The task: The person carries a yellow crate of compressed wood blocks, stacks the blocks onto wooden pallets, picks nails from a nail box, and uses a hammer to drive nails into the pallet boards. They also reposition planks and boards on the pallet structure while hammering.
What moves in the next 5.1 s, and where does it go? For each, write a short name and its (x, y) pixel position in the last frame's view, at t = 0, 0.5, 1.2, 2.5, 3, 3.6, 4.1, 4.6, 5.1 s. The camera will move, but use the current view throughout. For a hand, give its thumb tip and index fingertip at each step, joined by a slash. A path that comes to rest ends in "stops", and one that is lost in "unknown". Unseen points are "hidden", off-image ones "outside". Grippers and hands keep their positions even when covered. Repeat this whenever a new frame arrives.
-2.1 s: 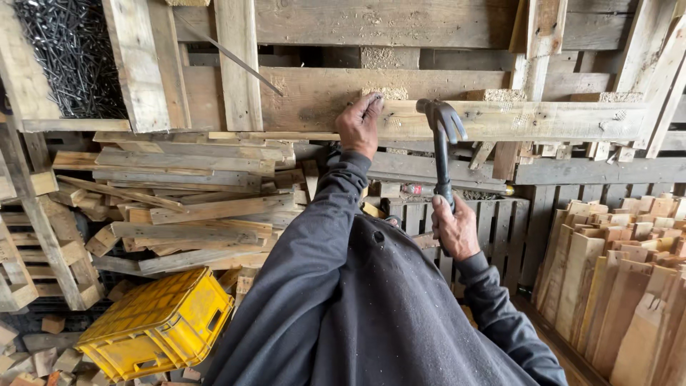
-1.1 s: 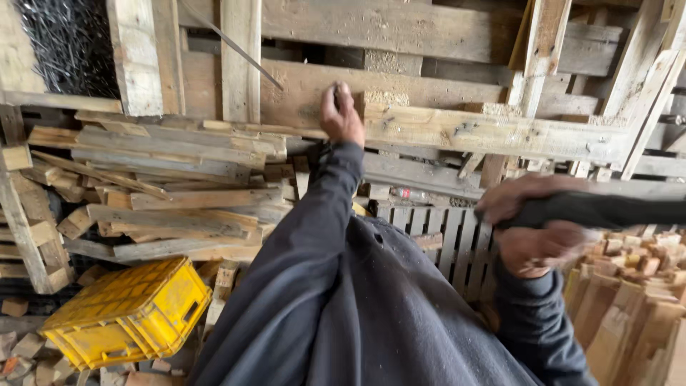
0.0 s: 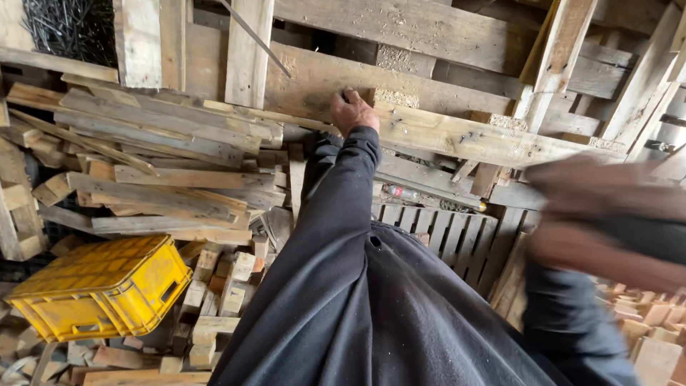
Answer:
claw hammer: (643, 236) (419, 158) (482, 36) hidden hidden hidden hidden hidden (479, 34)
pale plank with attached blocks: (495, 143) (506, 140) (554, 137) (429, 367) (334, 357) (299, 385) outside outside hidden
left hand: (346, 79)/(349, 89) (349, 78)/(351, 89) (419, 98)/(413, 105) (409, 302)/(404, 285) (325, 312)/(332, 291) (329, 342)/(329, 323) (331, 360)/(327, 350) (369, 345)/(361, 347) (429, 260)/(427, 266)
right hand: (562, 193)/(539, 169) (418, 186)/(419, 192) (454, 78)/(467, 67) (409, 318)/(404, 297) (330, 330)/(335, 302) (295, 351)/(296, 326) outside (348, 333)/(343, 324) (427, 273)/(427, 258)

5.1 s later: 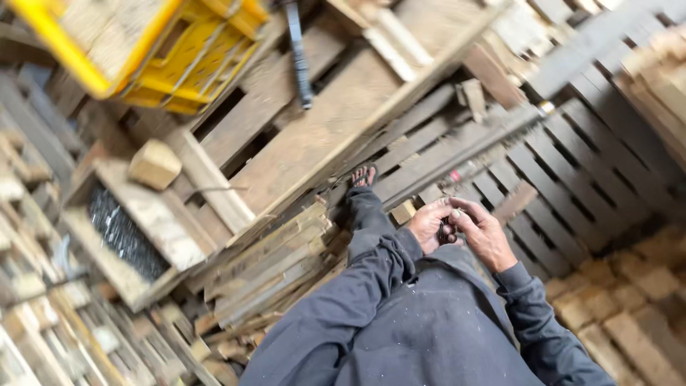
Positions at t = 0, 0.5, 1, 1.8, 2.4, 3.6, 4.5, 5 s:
compressed wood block: outside outside outside outside outside (146, 91) (230, 159) (229, 164)
compressed wood block with dark spot: hidden outside outside outside outside (203, 77) (254, 145) (271, 152)
compressed wood block: hidden outside outside outside outside (255, 46) (290, 116) (295, 112)
left hand: (455, 202)/(458, 208) (211, 78)/(216, 80) (128, 32)/(88, 27) (119, 42)/(80, 1) (139, 49)/(93, 33) (212, 133)/(182, 100) (262, 192)/(224, 160) (268, 184)/(258, 174)
right hand: (455, 214)/(449, 201) (287, 89)/(284, 86) outside outside outside (295, 53)/(291, 18) (297, 161)/(258, 135) (309, 167)/(286, 135)

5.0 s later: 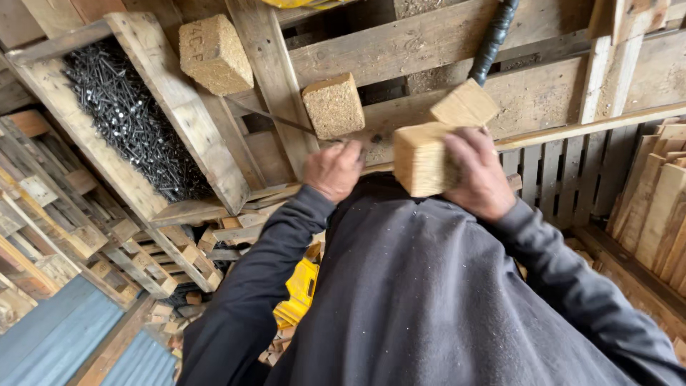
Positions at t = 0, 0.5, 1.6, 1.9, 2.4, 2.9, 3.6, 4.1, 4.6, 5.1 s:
compressed wood block with dark spot: (426, 159) (492, 80) (546, 130) (548, 132) (533, 130) (520, 130) (541, 120) (568, 126) (562, 126) (551, 128)
compressed wood block: (465, 105) (465, 105) (458, 127) (470, 122) (572, 72) outside outside outside stops
left hand: (363, 149)/(356, 132) (368, 156)/(360, 143) (455, 143)/(419, 121) (428, 121)/(422, 138) (539, 79)/(522, 103) (666, 84)/(642, 115) outside/(684, 64) (659, 23)/(627, 50) (538, 121)/(523, 100) (553, 114)/(526, 90)
right hand: (437, 174)/(445, 136) (470, 131)/(535, 72) (511, 152)/(582, 105) (510, 148)/(586, 106) (503, 157)/(569, 110) (505, 156)/(521, 128) (522, 152)/(535, 119) (535, 162)/(583, 118) (547, 155)/(575, 114) (548, 146)/(550, 98)

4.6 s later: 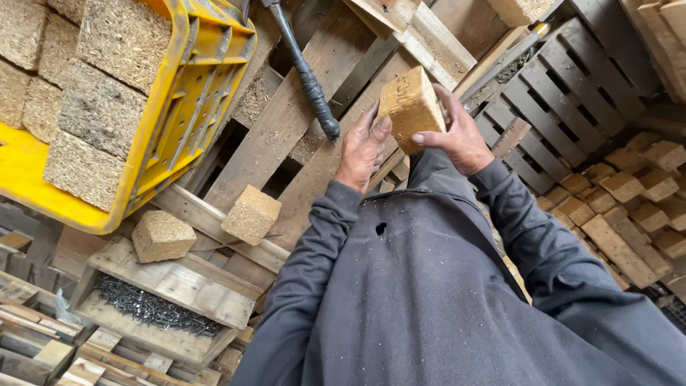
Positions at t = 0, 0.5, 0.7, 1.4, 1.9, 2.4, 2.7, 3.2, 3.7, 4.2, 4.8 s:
compressed wood block: (251, 214) (251, 214) (251, 214) (247, 204) (258, 187) (319, 180) (327, 175) (327, 187) (332, 190) (324, 187) (324, 187)
compressed wood block with dark spot: (412, 108) (415, 109) (424, 101) (421, 92) stops
reddish-brown plank: (386, 13) (386, 13) (386, 13) hidden hidden hidden hidden hidden hidden outside outside
left hand: (383, 122)/(379, 103) (404, 100)/(381, 90) (414, 102)/(388, 92) (248, 223)/(246, 222) (272, 208)/(260, 193) (332, 200)/(317, 184) (323, 165)/(305, 151) (311, 179)/(301, 173) (313, 191)/(307, 186) (313, 128)/(322, 125) (304, 3)/(319, 22)
right hand: (416, 139)/(427, 83) (436, 117)/(391, 90) (441, 112)/(396, 82) (284, 205)/(266, 175) (292, 196)/(273, 172) (358, 188)/(358, 161) (350, 219)/(337, 194) (345, 176)/(347, 166) (364, 176)/(368, 170) (361, 8)/outside (419, 5)/outside

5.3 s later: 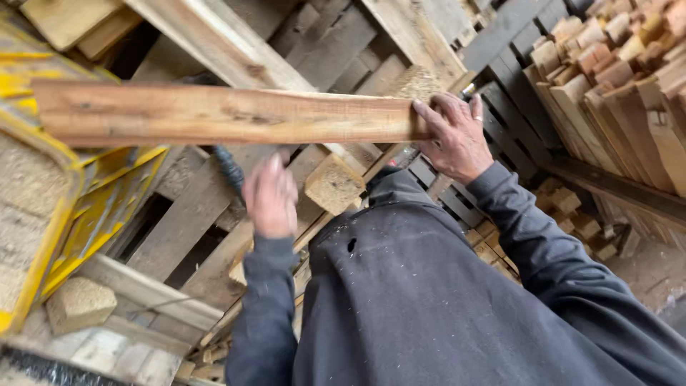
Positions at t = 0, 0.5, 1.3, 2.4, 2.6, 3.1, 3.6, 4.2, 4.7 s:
compressed wood block: (416, 85) (416, 85) (416, 85) (416, 85) (416, 85) (408, 94) (402, 94) (409, 91) (417, 86)
reddish-brown plank: (236, 116) (308, 168) (359, 164) (383, 132) (374, 153) (356, 161) (355, 160) (367, 158) (373, 163)
left hand: (273, 162)/(279, 171) (236, 190)/(246, 185) (339, 152)/(344, 150) (386, 152)/(382, 151) (421, 138)/(391, 108) (412, 134)/(384, 102) (410, 135)/(383, 109) (411, 134)/(388, 106) (420, 122)/(391, 92)
right hand: (416, 146)/(415, 101) (456, 177)/(445, 143) (405, 189)/(405, 159) (409, 221)/(402, 213) (426, 197)/(437, 171) (398, 131)/(443, 88) (392, 132)/(439, 91) (399, 127)/(449, 83) (412, 120)/(471, 65)

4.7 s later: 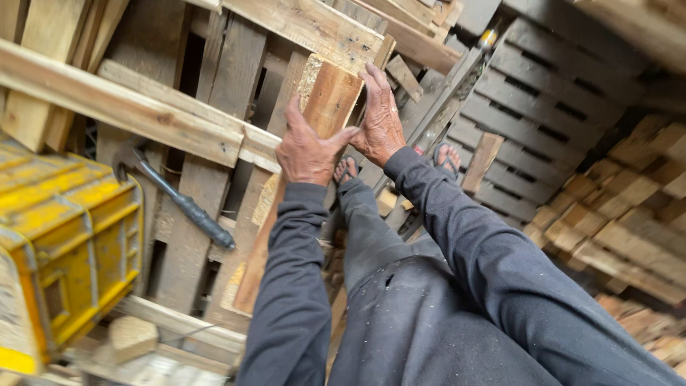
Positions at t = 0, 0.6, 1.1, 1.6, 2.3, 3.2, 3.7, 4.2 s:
claw hammer: (175, 196) (175, 196) (176, 160) (204, 189) (449, 177) (426, 144) (498, 142) (599, 200)
compressed wood block: (322, 81) (309, 69) stops
reddish-brown plank: (287, 188) (264, 207) (264, 207) (264, 207) (264, 207) (286, 201) stops
handful of nails: hidden (233, 236) (186, 266) (178, 279) hidden (333, 93) (328, 99) hidden
left hand: (346, 120)/(296, 98) (212, 231)/(209, 221) (165, 257)/(171, 252) (158, 273)/(162, 268) (275, 176)/(294, 166) (348, 89)/(343, 77) (335, 80)/(333, 74) (293, 73)/(304, 81)
right hand: (319, 126)/(349, 37) (204, 200)/(198, 181) (200, 196)/(206, 171) (232, 228)/(233, 208) (436, 210)/(442, 209) (423, 198)/(420, 189) (444, 223)/(432, 201) (598, 291)/(512, 211)

